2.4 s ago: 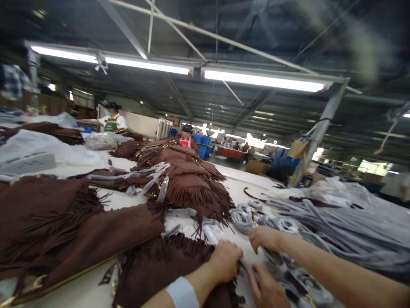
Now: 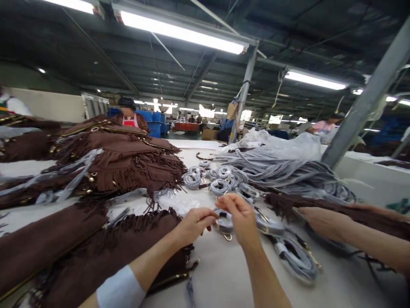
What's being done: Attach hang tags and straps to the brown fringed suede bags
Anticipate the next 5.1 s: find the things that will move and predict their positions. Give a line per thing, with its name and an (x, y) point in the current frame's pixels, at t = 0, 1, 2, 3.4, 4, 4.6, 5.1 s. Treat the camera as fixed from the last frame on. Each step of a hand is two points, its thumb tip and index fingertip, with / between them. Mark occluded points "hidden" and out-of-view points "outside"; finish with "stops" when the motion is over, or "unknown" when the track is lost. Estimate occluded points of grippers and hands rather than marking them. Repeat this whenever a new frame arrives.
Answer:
brown fringed suede bag: (115, 257) (115, 257) (115, 257) (115, 257) (115, 257) (141, 260) (134, 259)
coiled strap in grey wrapping: (225, 222) (205, 207) outside outside hidden outside hidden
left hand: (214, 218)/(218, 221) (197, 198)/(206, 208) (106, 251)/(119, 260) outside unknown
right hand: (228, 198)/(225, 201) (225, 206)/(224, 212) (159, 268)/(157, 262) outside/(163, 305) outside (177, 295)/(183, 281) (137, 277)/(133, 292)

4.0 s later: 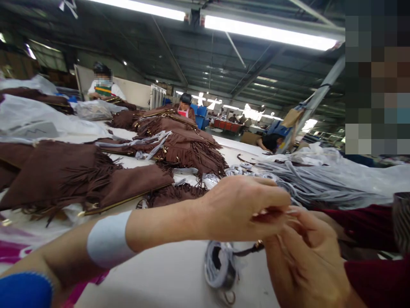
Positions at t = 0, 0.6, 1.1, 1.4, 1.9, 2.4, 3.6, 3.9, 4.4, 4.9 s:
brown fringed suede bag: (173, 197) (195, 211) (188, 206) (187, 204) (183, 201) (180, 199) (192, 207) (185, 208) (184, 212) (186, 207)
coiled strap in grey wrapping: (220, 265) (254, 259) hidden hidden hidden hidden (169, 231) stops
left hand: (275, 214)/(269, 227) (186, 207)/(185, 211) (184, 187)/(182, 193) (184, 188)/(181, 193) (182, 187)/(178, 191) (178, 185)/(177, 188) (193, 200)/(195, 201) (188, 193)/(187, 197) (188, 196)/(189, 200) (184, 191)/(186, 186)
right hand: (268, 229)/(261, 221) (251, 223)/(247, 225) (198, 218)/(196, 224) (193, 210)/(188, 215) (179, 203)/(177, 208) (168, 201)/(168, 201) unknown

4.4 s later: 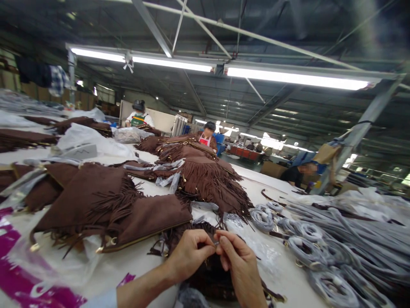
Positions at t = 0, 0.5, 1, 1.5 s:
left hand: (215, 248)/(216, 255) (210, 239)/(211, 231) (209, 242)/(210, 248) (209, 245)/(211, 251)
right hand: (220, 237)/(215, 234) (221, 239)/(218, 235) (216, 242)/(216, 246) (213, 245)/(213, 250)

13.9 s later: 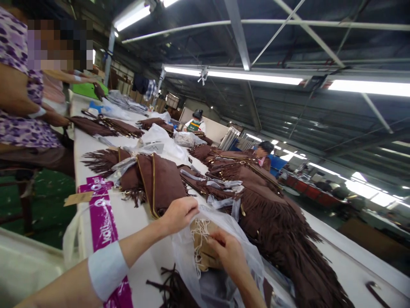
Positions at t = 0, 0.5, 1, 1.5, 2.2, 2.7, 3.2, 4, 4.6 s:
brown fringed suede bag: (183, 295) (183, 295) (183, 295) (183, 295) (183, 295) (183, 295) outside (218, 282) (208, 264)
clear plastic bag of hang tags: (211, 255) (218, 263) (219, 263) (218, 256) (218, 254) (201, 217) stops
kraft hang tag with white string: (210, 246) (238, 248) (260, 258) (286, 307) hidden hidden hidden hidden outside
left hand: (198, 210)/(195, 215) (215, 243)/(226, 219) (223, 271)/(221, 266) (220, 256)/(210, 254) outside (197, 229)/(207, 236) outside outside outside
right hand: (212, 240)/(208, 242) (248, 251)/(244, 256) (275, 267)/(267, 267) outside outside unknown

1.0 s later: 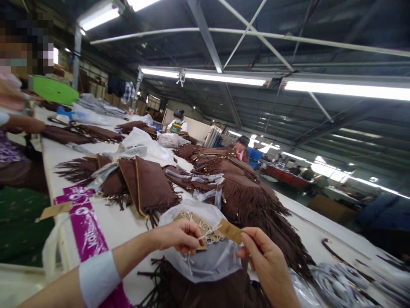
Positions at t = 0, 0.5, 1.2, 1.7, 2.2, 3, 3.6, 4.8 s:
brown fringed suede bag: (199, 289) (199, 289) (199, 289) (199, 289) (225, 296) (204, 261) (193, 248) (193, 248)
clear plastic bag of hang tags: (200, 242) (199, 237) (199, 235) (186, 209) stops
kraft hang tag with white string: (231, 231) (250, 262) hidden hidden outside outside outside outside
left hand: (202, 247)/(203, 245) (200, 236)/(193, 237) outside/(242, 306) (184, 222)/(193, 227) outside (224, 307)/outside (259, 299)/outside (243, 266)/(238, 269)
right hand: (241, 234)/(238, 237) (263, 265)/(261, 272) outside unknown

